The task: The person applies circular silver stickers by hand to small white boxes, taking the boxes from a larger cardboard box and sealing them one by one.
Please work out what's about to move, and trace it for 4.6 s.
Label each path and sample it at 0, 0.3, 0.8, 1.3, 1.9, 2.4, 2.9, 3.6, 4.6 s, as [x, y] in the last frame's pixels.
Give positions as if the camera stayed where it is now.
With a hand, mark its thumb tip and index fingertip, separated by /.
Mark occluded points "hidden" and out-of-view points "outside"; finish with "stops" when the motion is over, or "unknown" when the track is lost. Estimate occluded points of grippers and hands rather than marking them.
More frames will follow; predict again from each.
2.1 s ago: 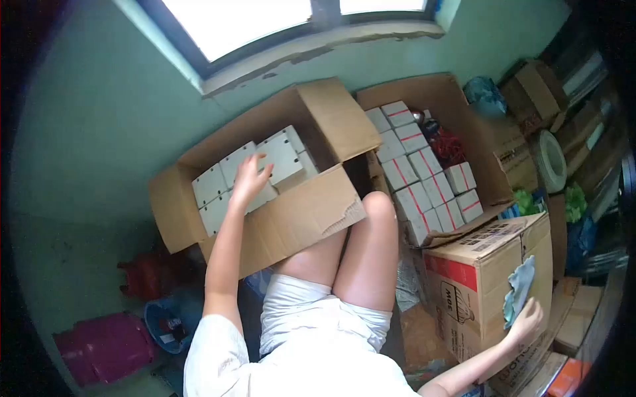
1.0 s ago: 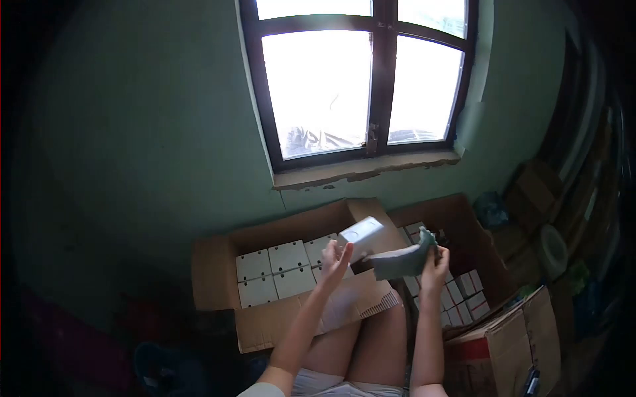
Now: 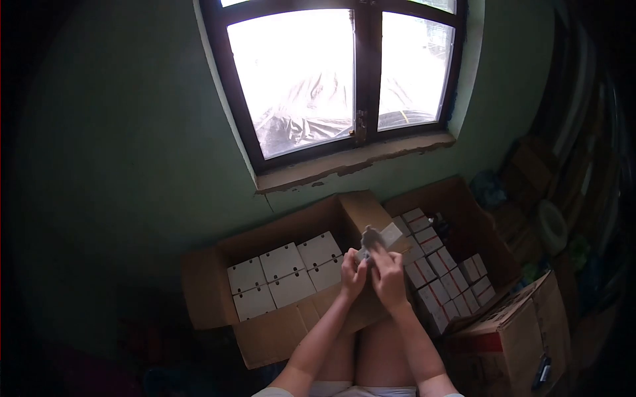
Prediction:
light blue-green wiping cloth: [371, 241] [384, 235] [363, 251] [367, 255] [361, 256] [364, 257] [370, 249] [378, 238] [362, 254]
left hand: [365, 258]/[361, 262] [351, 253]/[357, 262] [347, 252]/[357, 260] [346, 252]/[357, 260] [342, 251]/[357, 261] [343, 252]/[358, 263] [339, 251]/[355, 264] stops
right hand: [375, 268]/[372, 248] [385, 259]/[381, 238] [371, 276]/[356, 257] [368, 268]/[366, 253] [368, 276]/[360, 248] [366, 286]/[352, 261] [379, 271]/[366, 249] [379, 266]/[373, 238] [365, 280]/[351, 256]

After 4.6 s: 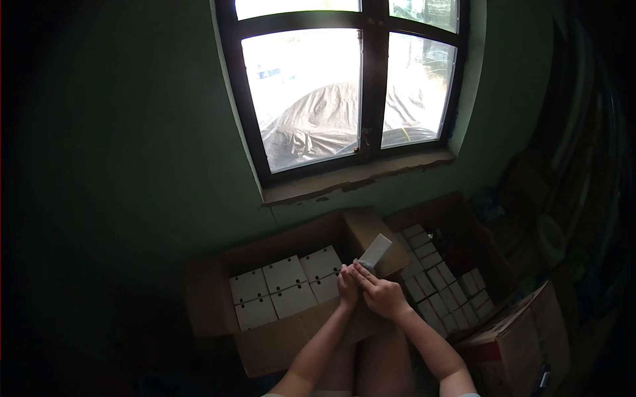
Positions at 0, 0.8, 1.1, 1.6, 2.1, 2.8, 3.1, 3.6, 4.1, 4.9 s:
white square plastic junction box: [372, 255] [371, 257] [371, 257] [372, 258] [372, 259] [371, 257] [370, 256] [370, 256] [368, 257] [375, 235]
light blue-green wiping cloth: [365, 267] [377, 247] [374, 252] [383, 242] [384, 242] [372, 252] [359, 264] [364, 265] [373, 253] [367, 233]
left hand: [341, 265]/[359, 268] [341, 265]/[359, 267] [342, 265]/[359, 267] [343, 265]/[359, 270] [345, 265]/[361, 273] [342, 265]/[359, 270] [340, 265]/[358, 272] [340, 266]/[357, 266] [340, 260]/[359, 263] [348, 213]/[355, 235]
right hand: [368, 292]/[354, 268] [379, 271]/[368, 248] [381, 271]/[367, 252] [387, 268]/[376, 243] [390, 267]/[378, 242] [381, 274]/[367, 251] [373, 287]/[355, 266] [374, 287]/[355, 267] [378, 276]/[367, 254] [375, 245]/[375, 213]

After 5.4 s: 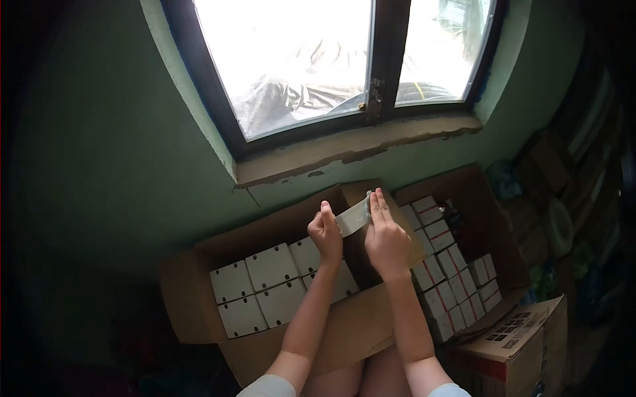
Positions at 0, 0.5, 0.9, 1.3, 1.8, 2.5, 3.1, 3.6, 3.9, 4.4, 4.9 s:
white square plastic junction box: [358, 216] [349, 219] [358, 225] [363, 230] [367, 234] [365, 233] [364, 227] [365, 227] [369, 228] [371, 239] [367, 295]
light blue-green wiping cloth: [371, 202] [338, 227] [354, 225] [370, 228] [353, 247] [384, 231] [352, 240] [354, 244] [385, 244] [380, 262] [365, 321]
left hand: [323, 203]/[333, 228] [309, 213]/[324, 234] [321, 219]/[331, 241] [323, 219]/[335, 243] [329, 220]/[335, 243] [331, 219]/[337, 243] [323, 220]/[334, 241] [321, 219]/[335, 240] [331, 219]/[341, 242] [371, 250]/[377, 234] [323, 283]/[334, 303]
right hand: [373, 227]/[374, 192] [343, 256]/[329, 225] [362, 252]/[359, 217] [372, 255]/[364, 223] [369, 267]/[359, 234] [385, 247]/[382, 216] [361, 265]/[348, 234] [360, 268]/[343, 239] [391, 242]/[391, 206] [392, 244]/[396, 211] [374, 313]/[370, 282]

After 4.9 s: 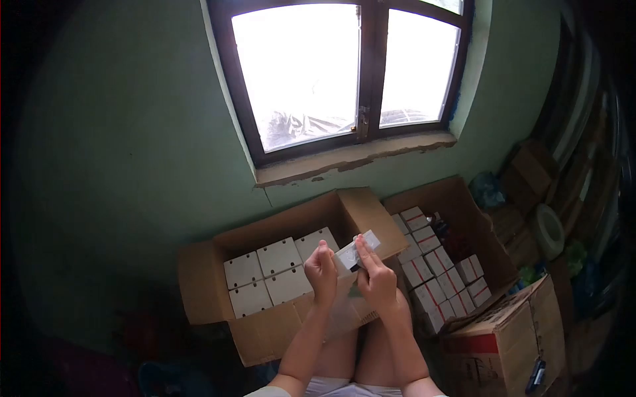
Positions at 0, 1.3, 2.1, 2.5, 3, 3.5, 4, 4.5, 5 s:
white square plastic junction box: [357, 253] [365, 265] [373, 263] [374, 265] [368, 265] [362, 267] [361, 267] [366, 270] [383, 276]
light blue-green wiping cloth: [356, 273] [367, 267] [368, 276] [371, 276] [361, 276] [363, 288] [377, 287] [389, 288] [386, 295]
left hand: [324, 242]/[332, 261] [326, 252]/[335, 271] [331, 251]/[342, 271] [334, 249]/[343, 270] [327, 253]/[334, 272] [323, 252]/[332, 274] [323, 251]/[330, 272] [322, 250]/[332, 268] [371, 294]/[382, 270]
right hand: [363, 268]/[357, 239] [372, 281]/[368, 248] [369, 294]/[361, 262] [373, 296]/[365, 263] [359, 298]/[345, 268] [370, 293]/[361, 264] [379, 281]/[373, 250] [397, 271]/[402, 247] [401, 267]/[401, 247]

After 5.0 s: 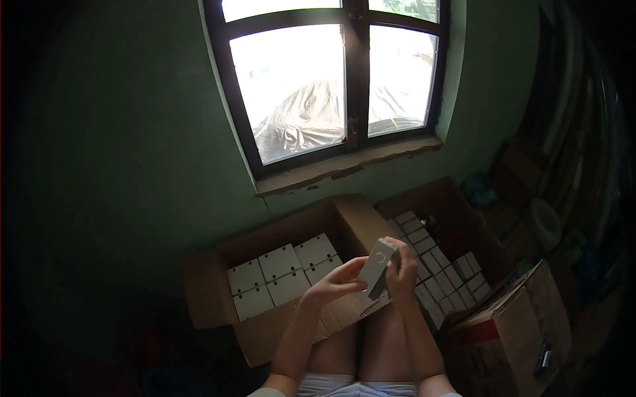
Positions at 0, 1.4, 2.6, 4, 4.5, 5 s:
white square plastic junction box: [376, 266] [346, 268] [353, 269] [371, 258] [367, 260] [362, 269]
light blue-green wiping cloth: [381, 284] [370, 273] [372, 267] [371, 287] [361, 288] [358, 280]
left hand: [366, 283]/[375, 261] [310, 254]/[318, 275] [313, 253]/[322, 274] [348, 264]/[363, 253] [346, 257]/[350, 256] [325, 258]/[337, 275]
right hand: [392, 258]/[390, 238] [373, 269]/[368, 242] [367, 277]/[364, 249] [390, 257]/[387, 226] [362, 274]/[349, 251] [361, 291]/[350, 262]

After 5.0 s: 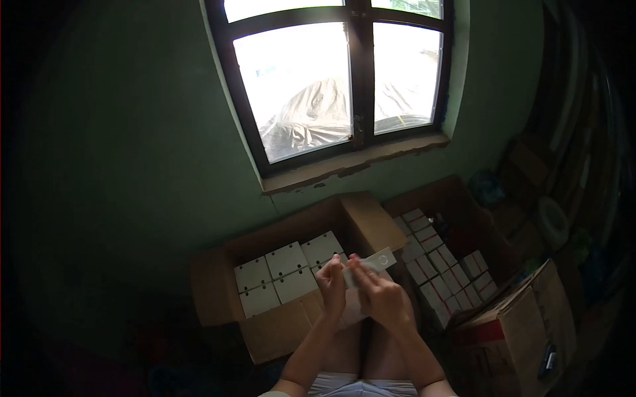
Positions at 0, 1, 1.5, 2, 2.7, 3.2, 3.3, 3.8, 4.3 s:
white square plastic junction box: [367, 267] [354, 266] [364, 265] [361, 269] [350, 252] [346, 250] [347, 250] [353, 253] [341, 245]
light blue-green wiping cloth: [363, 278] [383, 283] [386, 297] [392, 311] [350, 237] [341, 230] [340, 238] [347, 235] [340, 251]
left hand: [330, 255]/[342, 272] [314, 256]/[322, 276] [322, 264]/[335, 244] [372, 303]/[356, 249] [333, 236]/[351, 227] [324, 234]/[346, 225] [326, 232]/[349, 225] [332, 231]/[355, 228] [315, 229]/[339, 222]
right hand: [366, 289]/[355, 260] [383, 268]/[375, 238] [381, 252]/[380, 252] [372, 262]/[367, 278] [345, 246]/[348, 240] [339, 247]/[339, 232] [338, 254]/[338, 240] [345, 257]/[342, 235] [341, 272]/[337, 249]

